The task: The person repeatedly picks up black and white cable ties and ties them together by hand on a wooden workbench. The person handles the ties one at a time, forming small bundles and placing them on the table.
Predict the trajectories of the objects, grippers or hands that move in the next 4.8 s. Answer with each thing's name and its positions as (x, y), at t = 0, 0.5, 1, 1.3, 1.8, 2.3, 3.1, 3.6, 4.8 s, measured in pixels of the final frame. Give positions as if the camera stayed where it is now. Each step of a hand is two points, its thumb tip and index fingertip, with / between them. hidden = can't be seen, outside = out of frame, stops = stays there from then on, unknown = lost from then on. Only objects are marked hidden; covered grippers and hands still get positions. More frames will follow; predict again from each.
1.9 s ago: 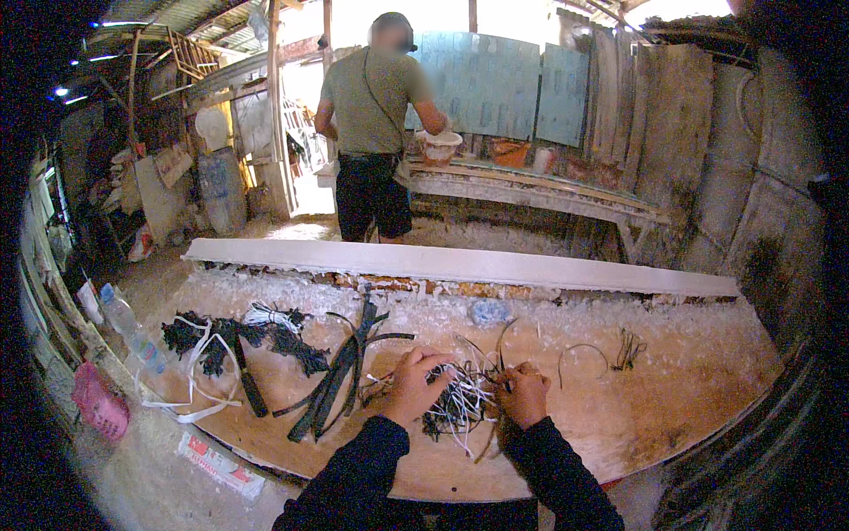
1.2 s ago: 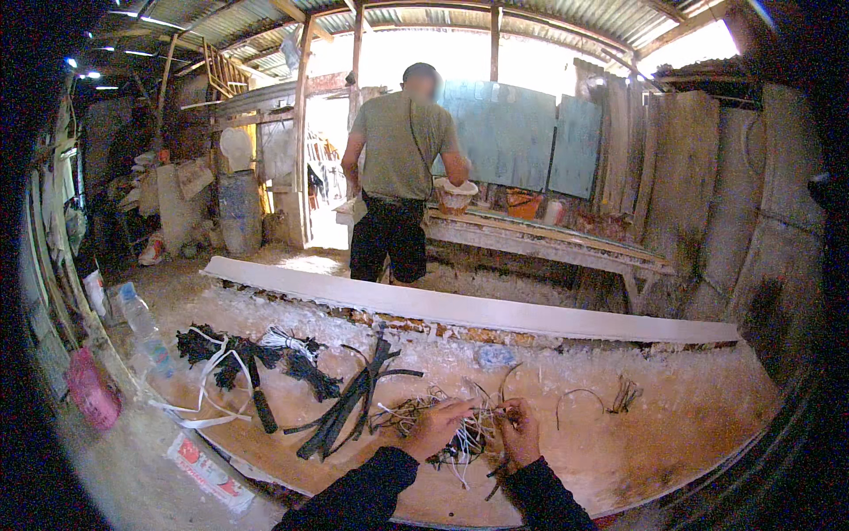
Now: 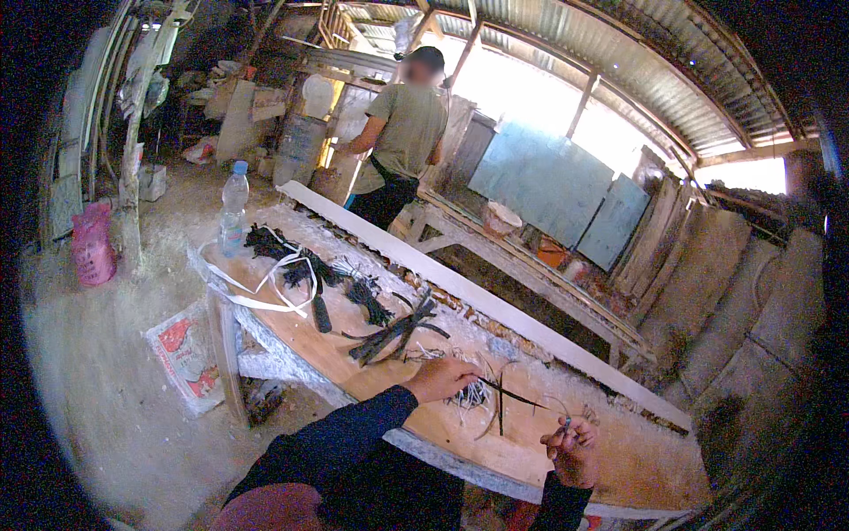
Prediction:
black plastic tie strip: (515, 396) (538, 319) (515, 354) (517, 359) (515, 357) (509, 354) (491, 341) (492, 342) (503, 357)
left hand: (474, 380)/(475, 377) (498, 355)/(492, 357) (495, 374)/(495, 377) (494, 377)/(495, 377) (493, 376)/(494, 375) (497, 375)/(495, 376) (489, 361)/(489, 363) (491, 362)/(489, 365) (495, 367)/(496, 370)
right hand: (569, 436)/(563, 420) (549, 362)/(550, 358) (501, 375)/(501, 375) (503, 371)/(505, 374) (500, 374)/(501, 375) (497, 376)/(501, 376) (492, 384)/(494, 373) (491, 385)/(491, 375) (497, 378)/(496, 377)

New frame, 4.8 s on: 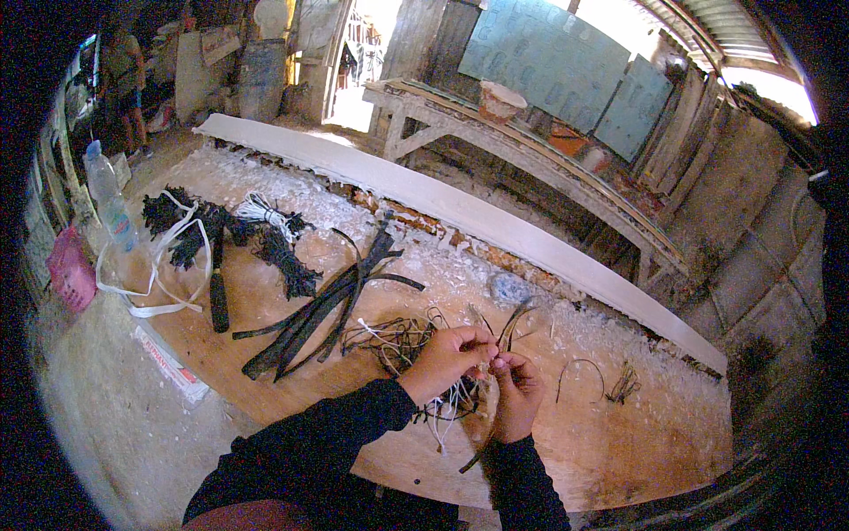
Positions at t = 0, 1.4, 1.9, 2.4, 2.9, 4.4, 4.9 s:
black plastic tie strip: (509, 327) (477, 306) (477, 306) (485, 314) (481, 309) (498, 309) (489, 308)
right hand: (499, 362)/(498, 359) (493, 366)/(492, 363) (486, 376)/(489, 361) (501, 363)/(505, 361) (495, 364)/(498, 356) stops

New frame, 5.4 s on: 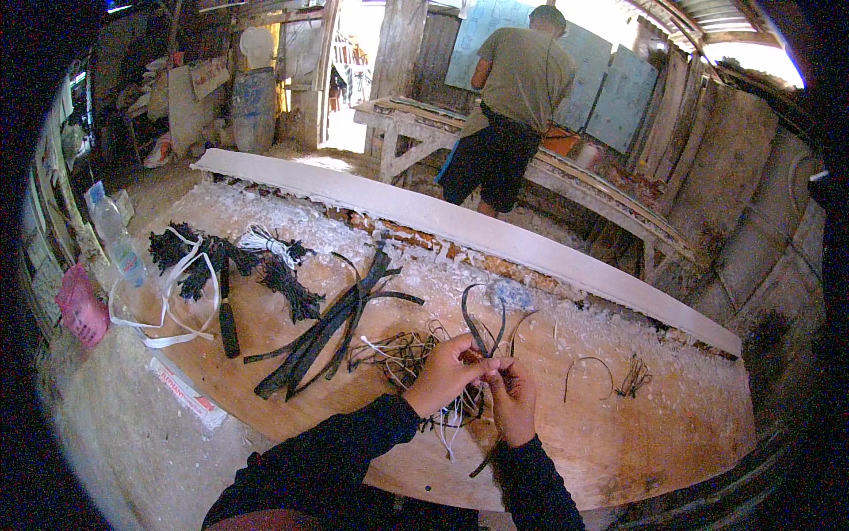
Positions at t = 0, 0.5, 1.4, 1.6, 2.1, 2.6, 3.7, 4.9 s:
black plastic tie strip: (480, 319) (480, 315) (477, 310) (472, 309) (480, 317) (501, 325) (501, 329) (531, 348)
left hand: (497, 361)/(489, 361) (492, 357)/(487, 360) (489, 347)/(484, 351) (487, 344)/(482, 352) (493, 352)/(490, 357) (504, 371)/(501, 369) (502, 365)/(491, 360) (494, 367)/(494, 348)
right hand: (488, 372)/(487, 368) (489, 371)/(485, 366) (483, 380)/(487, 368) (484, 379)/(489, 363) (502, 369)/(498, 366) (501, 371)/(497, 371) (504, 373)/(508, 373) (510, 371)/(512, 372)

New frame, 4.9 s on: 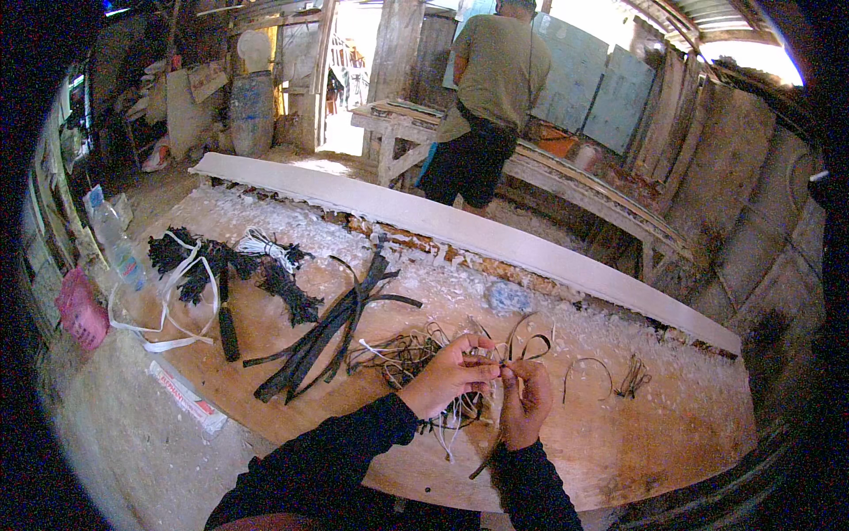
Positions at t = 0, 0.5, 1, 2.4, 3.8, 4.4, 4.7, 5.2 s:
black plastic tie strip: (529, 349) (527, 350) (525, 352) (510, 363) (499, 371) stops
left hand: (492, 369)/(492, 349) (490, 367)/(492, 354) (495, 375)/(496, 357) (492, 372)/(487, 366) (491, 381)/(490, 361) (489, 364)/(479, 330) (491, 370)/(487, 356) (494, 373)/(489, 360)

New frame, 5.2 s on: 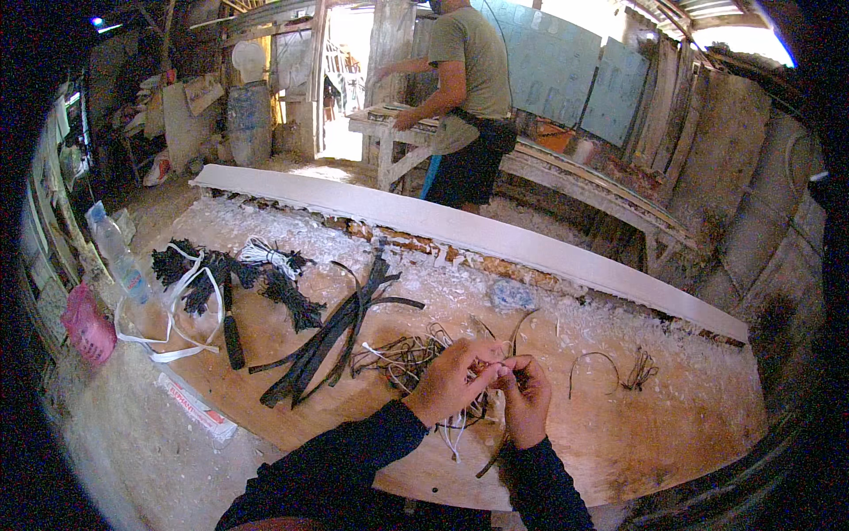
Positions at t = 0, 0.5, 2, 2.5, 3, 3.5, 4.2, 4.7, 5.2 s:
left hand: (497, 371)/(492, 358) (496, 364)/(489, 358) (493, 363)/(496, 355) (498, 369)/(501, 360) (492, 367)/(494, 365) (495, 365)/(496, 360) (491, 359)/(488, 359) (483, 352)/(482, 351) (495, 367)/(499, 360)

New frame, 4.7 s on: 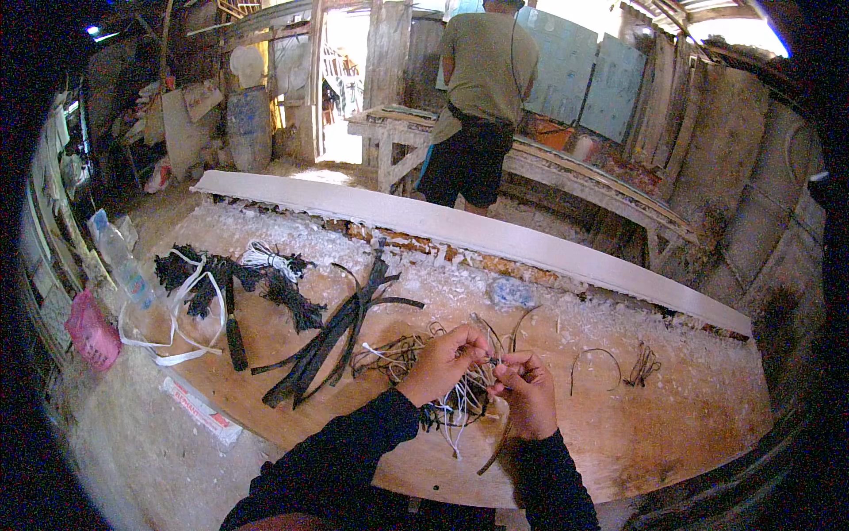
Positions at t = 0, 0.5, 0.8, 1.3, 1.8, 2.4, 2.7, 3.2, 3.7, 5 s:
black plastic tie strip: (494, 361) (499, 363) (497, 365) (494, 363) (501, 369) (502, 398) (498, 399) (501, 410) (504, 387) (496, 365)
left hand: (482, 350)/(482, 349) (495, 364)/(499, 358) (492, 363)/(498, 359) (493, 368)/(498, 359) (497, 384)/(493, 379) (496, 406)/(490, 412) (493, 402)/(491, 408) (494, 409)/(486, 418) (487, 357)/(496, 374) (482, 352)/(482, 349)
right hand: (502, 368)/(504, 361) (503, 367)/(511, 362) (505, 365)/(513, 361) (505, 367)/(513, 365) (506, 365)/(506, 364) (503, 393)/(505, 382) (501, 397)/(508, 389) (513, 402)/(526, 395) (516, 378)/(527, 376) (500, 364)/(501, 374)

